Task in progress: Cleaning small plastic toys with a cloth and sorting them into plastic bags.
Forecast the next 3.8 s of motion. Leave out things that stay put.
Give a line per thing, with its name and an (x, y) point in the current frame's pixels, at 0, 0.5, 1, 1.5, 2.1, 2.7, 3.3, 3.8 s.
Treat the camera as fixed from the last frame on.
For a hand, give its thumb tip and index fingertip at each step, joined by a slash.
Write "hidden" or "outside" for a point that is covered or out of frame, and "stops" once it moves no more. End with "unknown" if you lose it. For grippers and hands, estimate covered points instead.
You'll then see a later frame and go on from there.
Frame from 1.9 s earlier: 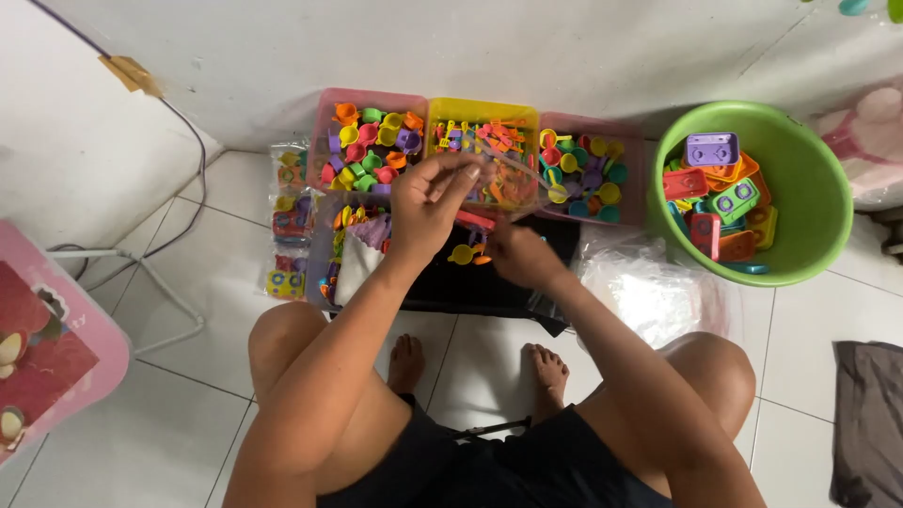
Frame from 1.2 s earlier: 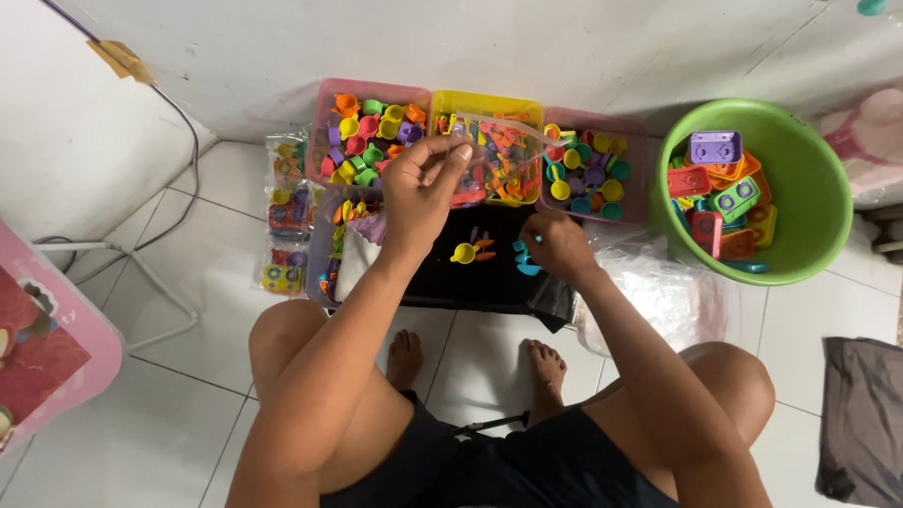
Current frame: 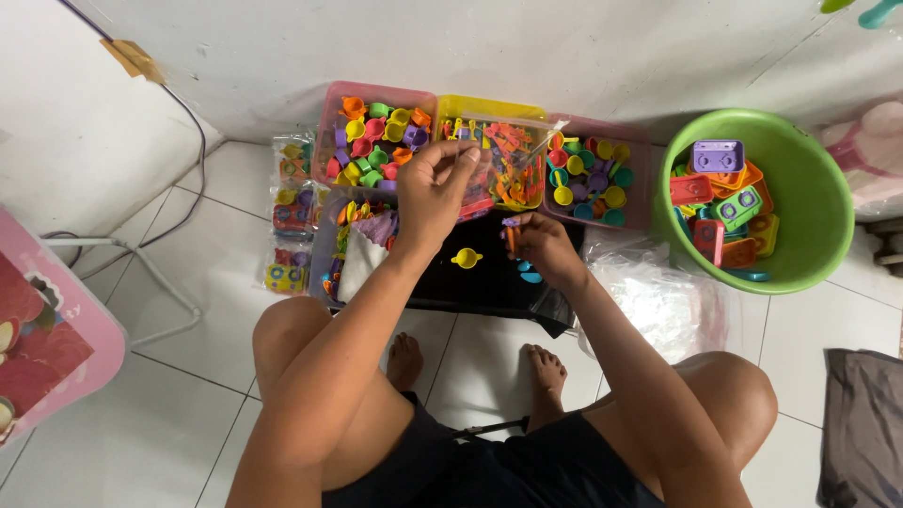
clear plastic bag with red toy stove: (502, 165) (525, 167) (550, 208) (545, 215) (541, 186) (537, 182) (549, 206) (561, 206)
purple toy utensils: (511, 222) (531, 215) (556, 208) (589, 198) (635, 182) (649, 171) (611, 158) (595, 183)
orange toy utensils: (511, 240) hidden hidden hidden (630, 207) (682, 181) (652, 169) (648, 174)
left hand: (475, 151)/(479, 146) (520, 180)/(520, 172) (551, 219)/(528, 159) (538, 211)/(533, 202) (520, 191)/(516, 189) (517, 191)/(515, 189) (542, 211)/(536, 207) (539, 216)/(534, 211)
right hand: (519, 238)/(510, 223) (540, 202)/(536, 202) (564, 197)/(569, 202) (588, 188)/(588, 195) (638, 170)/(624, 162) (637, 180)/(642, 157) (609, 175)/(604, 153) (613, 195)/(613, 172)

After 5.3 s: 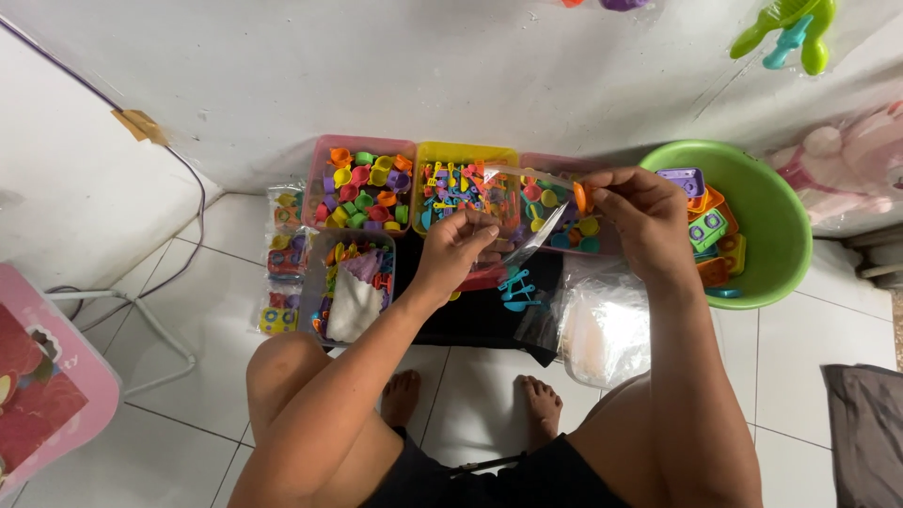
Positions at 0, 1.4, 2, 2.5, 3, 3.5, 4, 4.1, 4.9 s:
clear plastic bag with red toy stove: (522, 219) (534, 209) (456, 162) (453, 150) (466, 156) (469, 156) (473, 162) (472, 162) (472, 178)
orange toy utensils: (580, 198) hidden hidden (483, 302) stops
left hand: (495, 230)/(497, 225) (516, 273)/(520, 250) (483, 228)/(482, 213) (488, 219)/(486, 207) (494, 229)/(493, 216) (495, 228)/(495, 220) (495, 220)/(495, 218) (490, 217)/(490, 222) (486, 219)/(489, 215)
right hand: (594, 190)/(593, 178) (567, 187)/(574, 193) (494, 266)/(492, 268) (518, 234)/(509, 229) (517, 225)/(515, 209) (515, 228)/(516, 217) (513, 221)/(515, 212) (511, 222)/(516, 210) (516, 215)/(517, 208)

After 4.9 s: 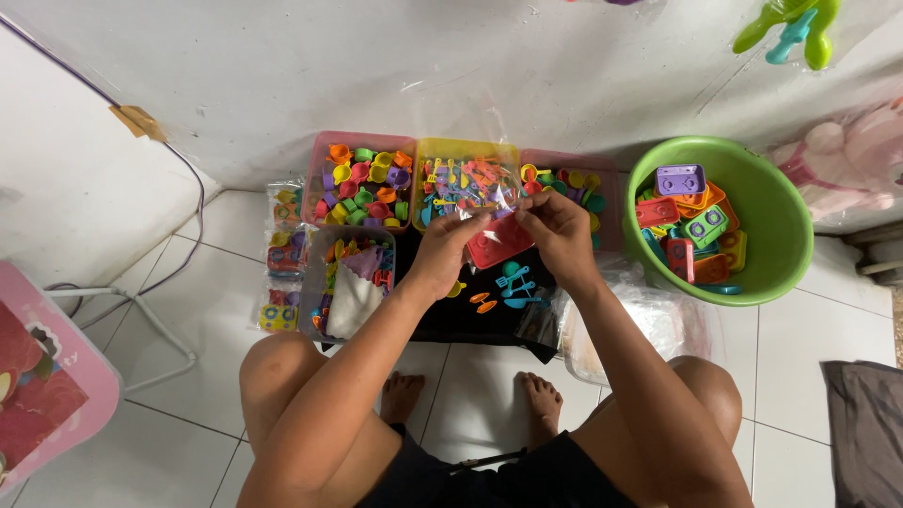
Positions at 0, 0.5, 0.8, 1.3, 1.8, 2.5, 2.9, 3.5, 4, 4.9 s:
clear plastic bag with red toy stove: (473, 176) (479, 191) (490, 196) (500, 186) (499, 201) (474, 189) (457, 195) (466, 196) (513, 252) (512, 254)
orange toy utensils: (483, 302) (483, 302) (483, 302) (483, 302) (483, 302) (483, 302) (498, 278) (526, 234) (547, 197) (524, 226)
left hand: (487, 218)/(489, 214) (487, 217)/(488, 213) (494, 233)/(499, 228) (497, 239)/(503, 229) (494, 240)/(506, 220) (464, 182)/(473, 174) (451, 179)/(456, 171) (463, 194)/(470, 174) (508, 246)/(519, 213) (505, 236)/(517, 231)
right hand: (517, 213)/(518, 207) (519, 213)/(517, 205) (524, 207)/(523, 208) (515, 215)/(518, 219) (523, 210)/(521, 211) (502, 272)/(502, 269) (475, 310)/(471, 309) (536, 234)/(537, 229) (555, 206)/(557, 196) (536, 232)/(529, 224)

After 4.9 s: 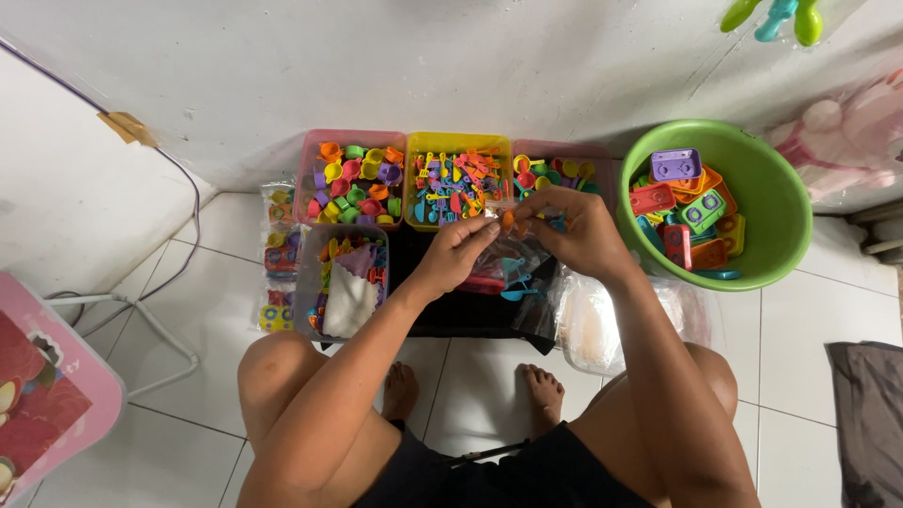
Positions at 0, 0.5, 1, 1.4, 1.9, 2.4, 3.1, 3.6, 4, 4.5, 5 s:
clear plastic bag with red toy stove: (502, 248) (492, 234) (478, 209) (472, 212) (536, 175) (515, 152) (507, 149) (529, 159) (522, 158) (522, 171) (524, 180)
orange toy utensils: (511, 220) (499, 208) (474, 190) (492, 222) (537, 201) (520, 207) (520, 209) (515, 217) (515, 219) stops
left hand: (495, 231)/(507, 225) (479, 215)/(491, 207) (449, 189)/(464, 176) (461, 194)/(464, 161) (500, 250)/(505, 231) (496, 239)/(496, 214) (499, 239)/(498, 224) (501, 245)/(502, 231) (499, 244)/(503, 230) (499, 244)/(502, 229) (507, 239)/(511, 227)
right hand: (525, 225)/(516, 218) (514, 220)/(513, 197) (476, 250)/(475, 239) (476, 242)/(477, 230) (517, 209)/(520, 188) (522, 210)/(522, 200) (527, 200)/(531, 209) (509, 218)/(516, 217) (515, 208)/(521, 217) (513, 207)/(520, 219) (519, 203)/(523, 212)

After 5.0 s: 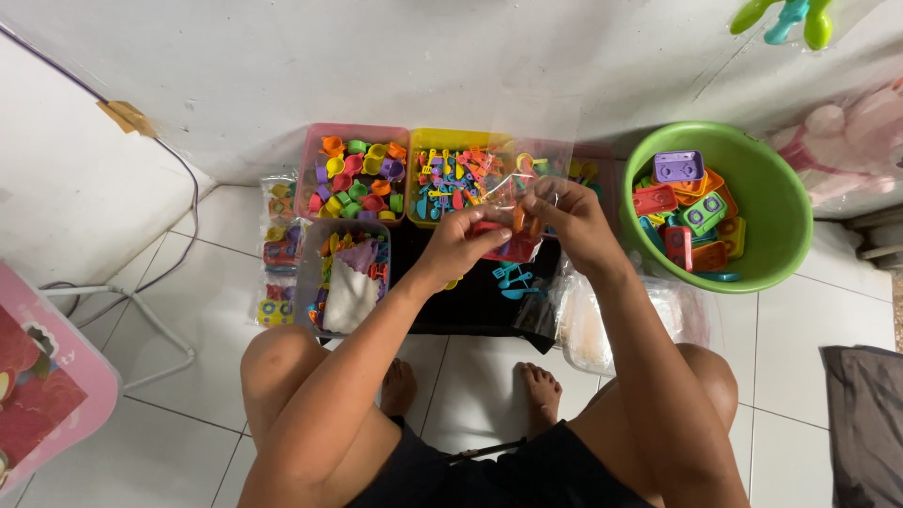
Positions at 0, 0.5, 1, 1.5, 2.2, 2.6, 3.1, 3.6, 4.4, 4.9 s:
clear plastic bag with red toy stove: (528, 176) (534, 167) (537, 163) (516, 152) (509, 155) (509, 156) (501, 173) (511, 160) (511, 161) (508, 182)
orange toy utensils: (523, 220) (521, 218) (519, 224) (510, 220) (504, 217) (501, 215) (503, 213) (504, 220) (505, 232) (517, 240)
left hand: (510, 236)/(513, 223) (504, 232)/(510, 220) (507, 236)/(510, 225) (496, 229)/(502, 214) (494, 209)/(498, 211) (493, 205)/(496, 211) (490, 207)/(493, 215) (496, 210)/(498, 216) (501, 242)/(504, 210) (508, 252)/(506, 218)
right hand: (522, 199)/(526, 208) (522, 199)/(525, 201) (516, 212)/(520, 209) (516, 214)/(524, 210) (519, 214)/(526, 210) (515, 210)/(520, 206) (515, 220)/(515, 206) (515, 212)/(522, 205) (518, 202)/(525, 200) (527, 194)/(528, 185)

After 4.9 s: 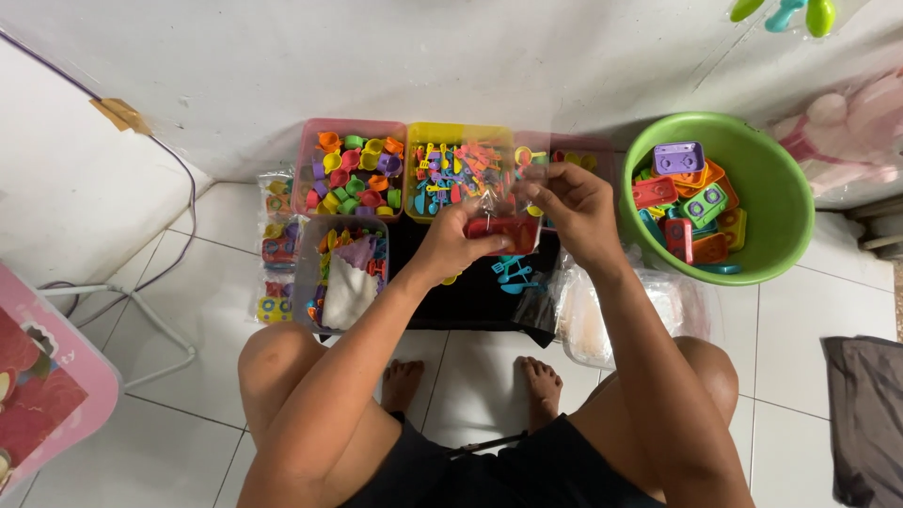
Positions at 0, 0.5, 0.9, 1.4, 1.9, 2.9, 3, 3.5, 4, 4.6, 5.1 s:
clear plastic bag with red toy stove: (508, 176) (464, 194) (446, 179) (457, 178) (496, 241) (513, 254) (512, 254) (518, 257) (520, 255) (514, 261) (507, 262)
blue toy utensils: (514, 275) (514, 275) (512, 273) (523, 238) (561, 177) (535, 211) (532, 211) (528, 233) (533, 236) (517, 249) (509, 264)
left hand: (507, 247)/(506, 212) (448, 167)/(467, 155) (421, 162)/(435, 138) (445, 178)/(457, 148) (499, 226)/(512, 205) (518, 255)/(524, 228) (514, 254)/(521, 232) (520, 263)/(525, 240) (521, 262)/(525, 234) (524, 260)/(525, 242) (512, 247)/(524, 228)
right hand: (527, 188)/(528, 179) (512, 226)/(507, 207) (523, 271)/(530, 261) (541, 233)/(537, 219) (589, 188)/(597, 177) (563, 215)/(561, 207) (561, 216)/(559, 208) (558, 232)/(552, 220) (559, 229)/(554, 220) (543, 243)/(533, 243) (526, 219)/(522, 201)

